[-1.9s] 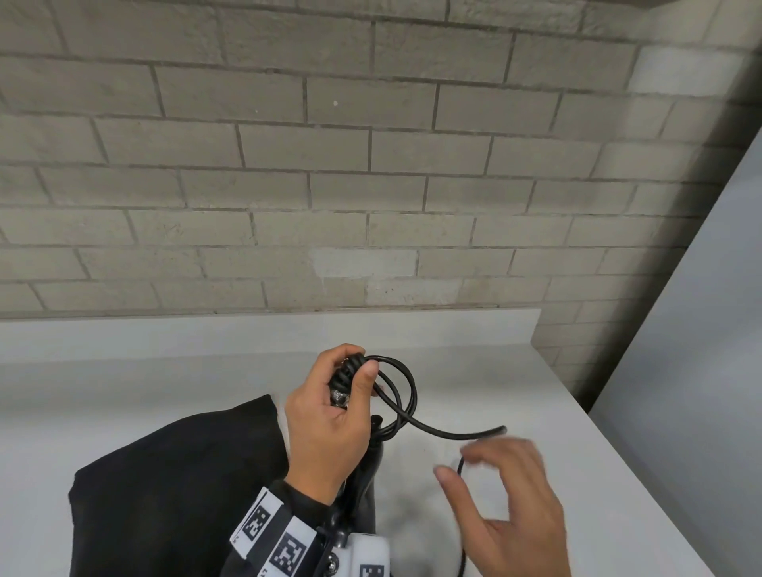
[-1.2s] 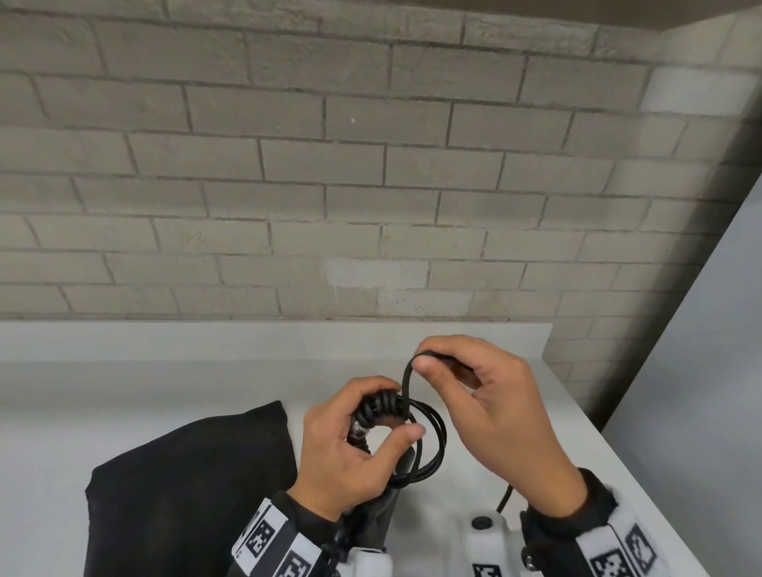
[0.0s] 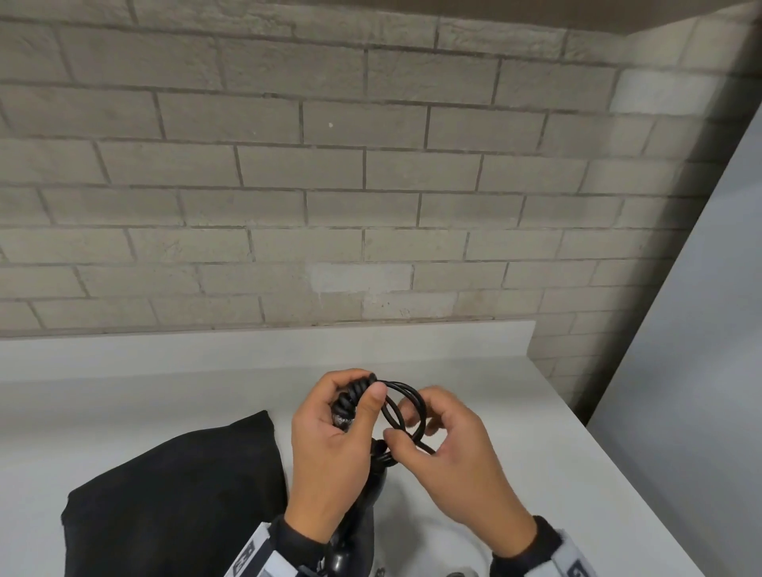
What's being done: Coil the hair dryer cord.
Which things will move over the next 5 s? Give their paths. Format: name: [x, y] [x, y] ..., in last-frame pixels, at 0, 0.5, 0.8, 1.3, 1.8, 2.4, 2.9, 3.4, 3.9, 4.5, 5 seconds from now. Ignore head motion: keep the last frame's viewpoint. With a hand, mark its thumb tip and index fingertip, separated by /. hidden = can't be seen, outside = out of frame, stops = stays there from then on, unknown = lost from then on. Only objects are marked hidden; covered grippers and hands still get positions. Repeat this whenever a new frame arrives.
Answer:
black hair dryer with cord: [374, 478] [376, 471] [375, 473] [373, 469] [377, 470] [371, 464] [364, 465] [355, 464] [367, 471] [375, 488] [375, 499]
left hand: [382, 386]/[376, 380] [378, 379]/[371, 374] [384, 381]/[371, 369] [382, 383]/[379, 369] [386, 386]/[384, 374] [362, 377]/[363, 365] [361, 371]/[352, 363] [346, 377]/[342, 366] [358, 383]/[357, 377] [376, 400]/[376, 397] [398, 428]/[384, 408]
right hand: [391, 435]/[398, 422] [391, 422]/[392, 409] [387, 419]/[383, 425] [401, 413]/[411, 438] [443, 427]/[466, 468] [521, 523]/[535, 554] [451, 493]/[469, 488] [431, 505]/[410, 497] [464, 563]/outside [429, 431]/[426, 427] [394, 379]/[393, 375]

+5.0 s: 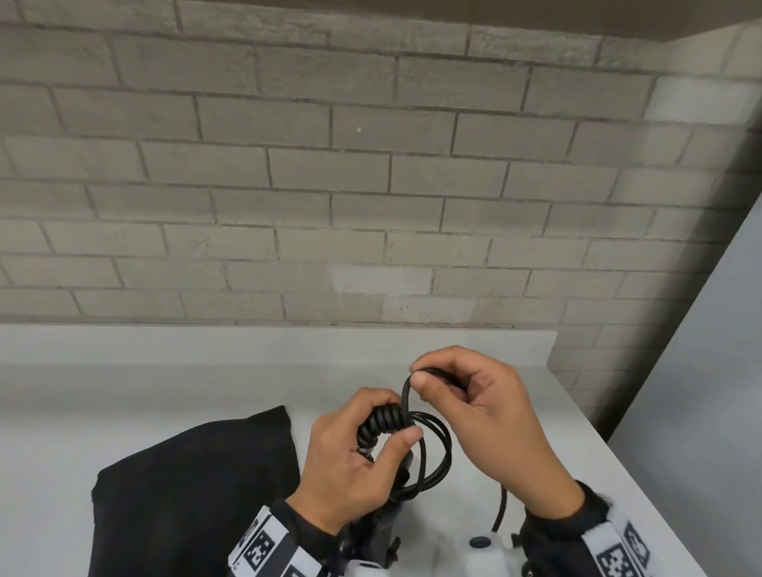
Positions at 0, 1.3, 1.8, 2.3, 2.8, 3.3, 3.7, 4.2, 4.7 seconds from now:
black hair dryer with cord: [392, 497] [392, 478] stops
left hand: [417, 429]/[403, 408] [395, 379]/[395, 415] [386, 384]/[390, 416] [407, 382]/[394, 378] [396, 387]/[389, 383] [397, 388]/[403, 393] [394, 384]/[393, 387] [397, 393]/[392, 364] [407, 391]/[404, 382]
right hand: [415, 381]/[414, 376] [408, 423]/[421, 410] [394, 419]/[392, 412] [402, 413]/[402, 413] [408, 428]/[416, 431] [419, 412]/[420, 421] [394, 440]/[410, 412] [428, 411]/[441, 413] [455, 439]/[473, 421]

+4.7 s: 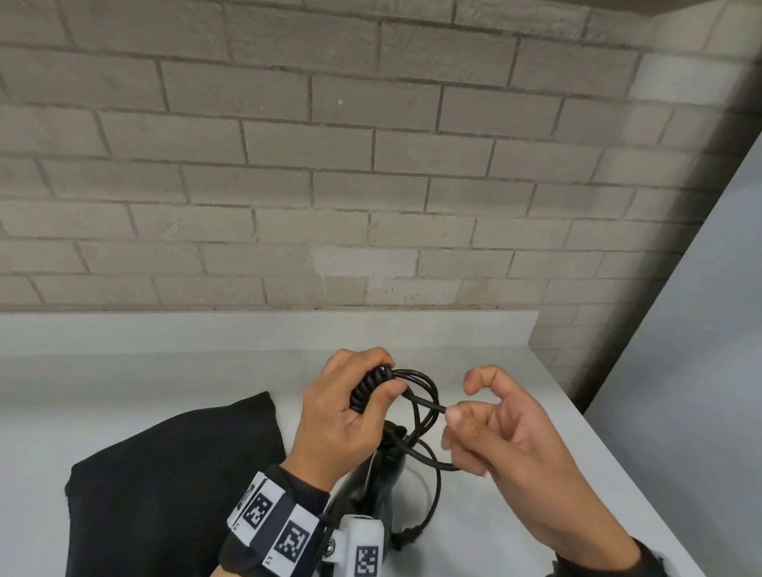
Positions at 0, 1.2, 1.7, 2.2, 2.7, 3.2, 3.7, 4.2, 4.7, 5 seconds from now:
black hair dryer with cord: [387, 460] [364, 450] [376, 452] [365, 453] [379, 463] [380, 473] [386, 485] [391, 479] [390, 477] [389, 466]
left hand: [396, 373]/[392, 364] [356, 359]/[350, 353] [373, 363]/[365, 353] [361, 364]/[352, 354] [380, 373]/[372, 361] [379, 376]/[374, 375] [419, 420]/[384, 396] [402, 410]/[381, 390] [396, 384]/[395, 390] [390, 371]/[389, 393]
right hand: [446, 420]/[463, 401] [553, 536]/[537, 538] [424, 481]/[427, 466] [477, 467]/[464, 498] [451, 493]/[456, 505] [433, 412]/[427, 401] [400, 355]/[396, 351] [426, 373]/[396, 384] [392, 432]/[395, 433] [394, 423]/[409, 401]

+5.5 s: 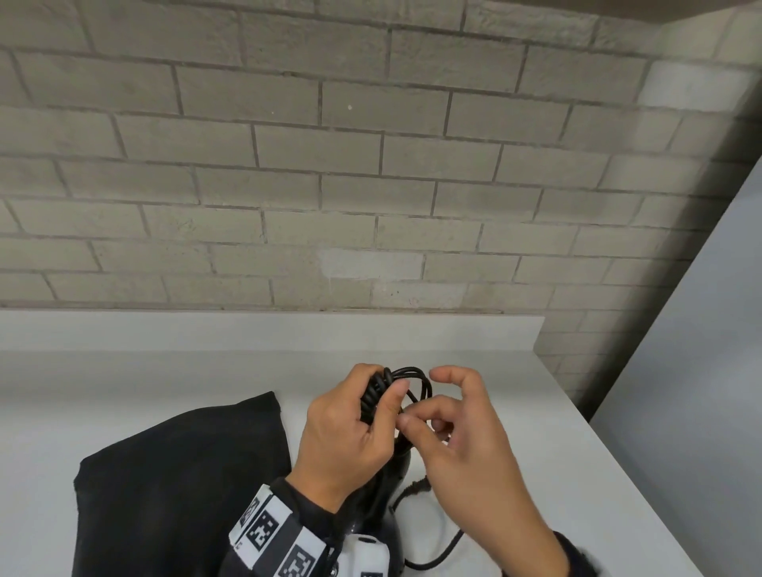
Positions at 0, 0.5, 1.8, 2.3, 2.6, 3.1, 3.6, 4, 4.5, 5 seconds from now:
black hair dryer with cord: [395, 465] [383, 460] [381, 453] [374, 453] [377, 450] [371, 445] [384, 459] [391, 464] [392, 492] [400, 501]
left hand: [401, 381]/[392, 389] [387, 373]/[384, 365] [374, 366]/[370, 362] [363, 365]/[356, 360] [362, 366]/[355, 361] [363, 366]/[354, 361] [383, 372]/[374, 369] [394, 384]/[378, 381] [401, 396]/[398, 390] [426, 432]/[400, 413]
right hand: [401, 417]/[422, 376] [414, 428]/[435, 375] [479, 484]/[460, 419] [477, 497]/[473, 479] [456, 472]/[476, 462] [417, 490]/[409, 475] [457, 541]/[438, 571] [398, 477]/[416, 420] [443, 394]/[432, 384] [418, 387]/[413, 385]

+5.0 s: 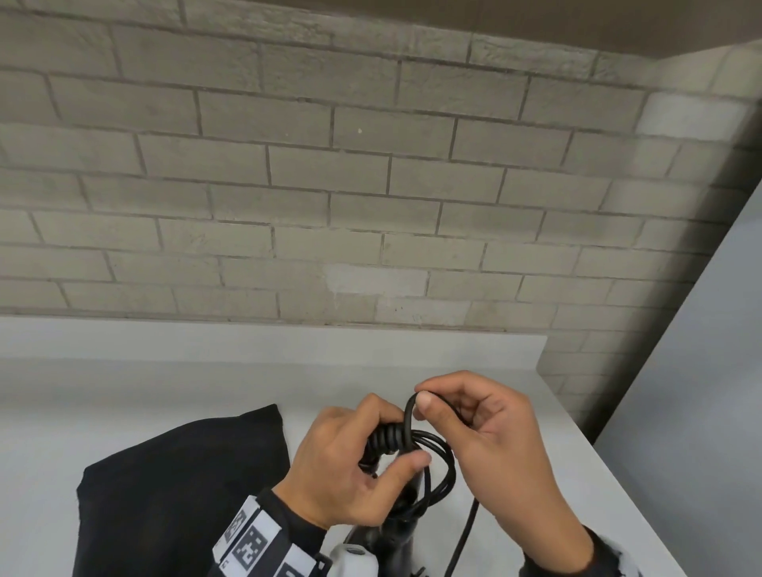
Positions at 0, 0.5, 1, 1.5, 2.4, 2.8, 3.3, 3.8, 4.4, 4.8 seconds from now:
black hair dryer with cord: [401, 515] [394, 500] [394, 486] [388, 489] [384, 478] [397, 490] [394, 477] [382, 468] [391, 467] [377, 467]
left hand: [428, 447]/[403, 427] [402, 416]/[390, 397] [396, 398]/[389, 406] [397, 399]/[390, 406] [389, 391]/[385, 382] [419, 403]/[411, 398] [410, 387]/[403, 382] [373, 379]/[375, 374] [389, 378]/[385, 377] [380, 378]/[379, 378]
right hand: [421, 402]/[416, 401] [384, 470]/[390, 429] [397, 439]/[423, 398] [395, 437]/[408, 392] [402, 447]/[427, 407] [448, 422]/[445, 401] [426, 468]/[447, 418] [477, 523]/[460, 527] [438, 481]/[454, 483] [384, 489]/[375, 481]

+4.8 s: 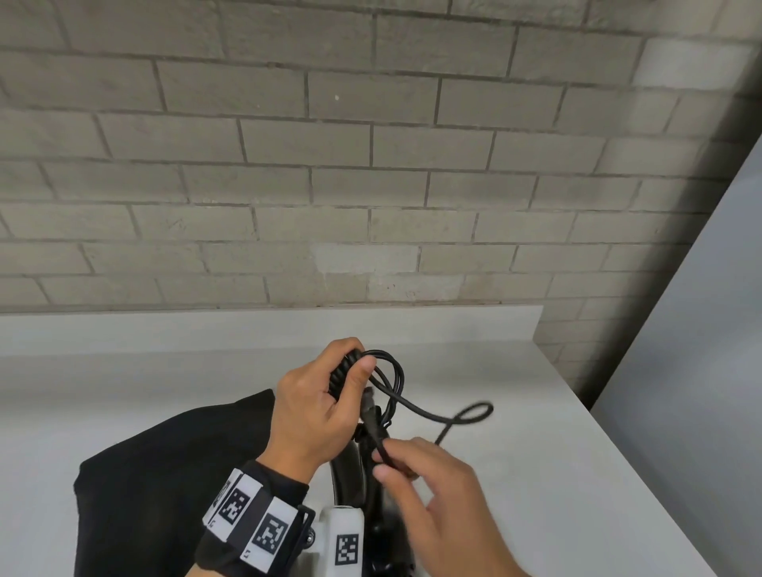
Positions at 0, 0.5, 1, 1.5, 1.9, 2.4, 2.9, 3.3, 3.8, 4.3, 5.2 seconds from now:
black hair dryer with cord: [368, 450] [377, 455] [382, 461] [391, 481] [397, 493] [388, 480] [382, 473] [379, 473] [379, 477] [393, 474] [406, 466]
left hand: [367, 359]/[367, 359] [372, 361]/[371, 365] [384, 367]/[381, 369] [401, 382]/[399, 382] [422, 411]/[406, 395] [397, 398]/[378, 382] [390, 377]/[388, 375] [388, 369]/[380, 385] [394, 371]/[386, 397] [415, 389]/[404, 376] [431, 385]/[423, 380]
right hand: [376, 471]/[367, 464] [470, 540]/[484, 556] [418, 457]/[416, 444] [450, 371]/[447, 367] [418, 355]/[417, 352] [402, 400]/[394, 411] [388, 432]/[387, 419] [387, 426]/[401, 403] [392, 410]/[418, 365] [414, 399]/[416, 394] [426, 414]/[430, 383]

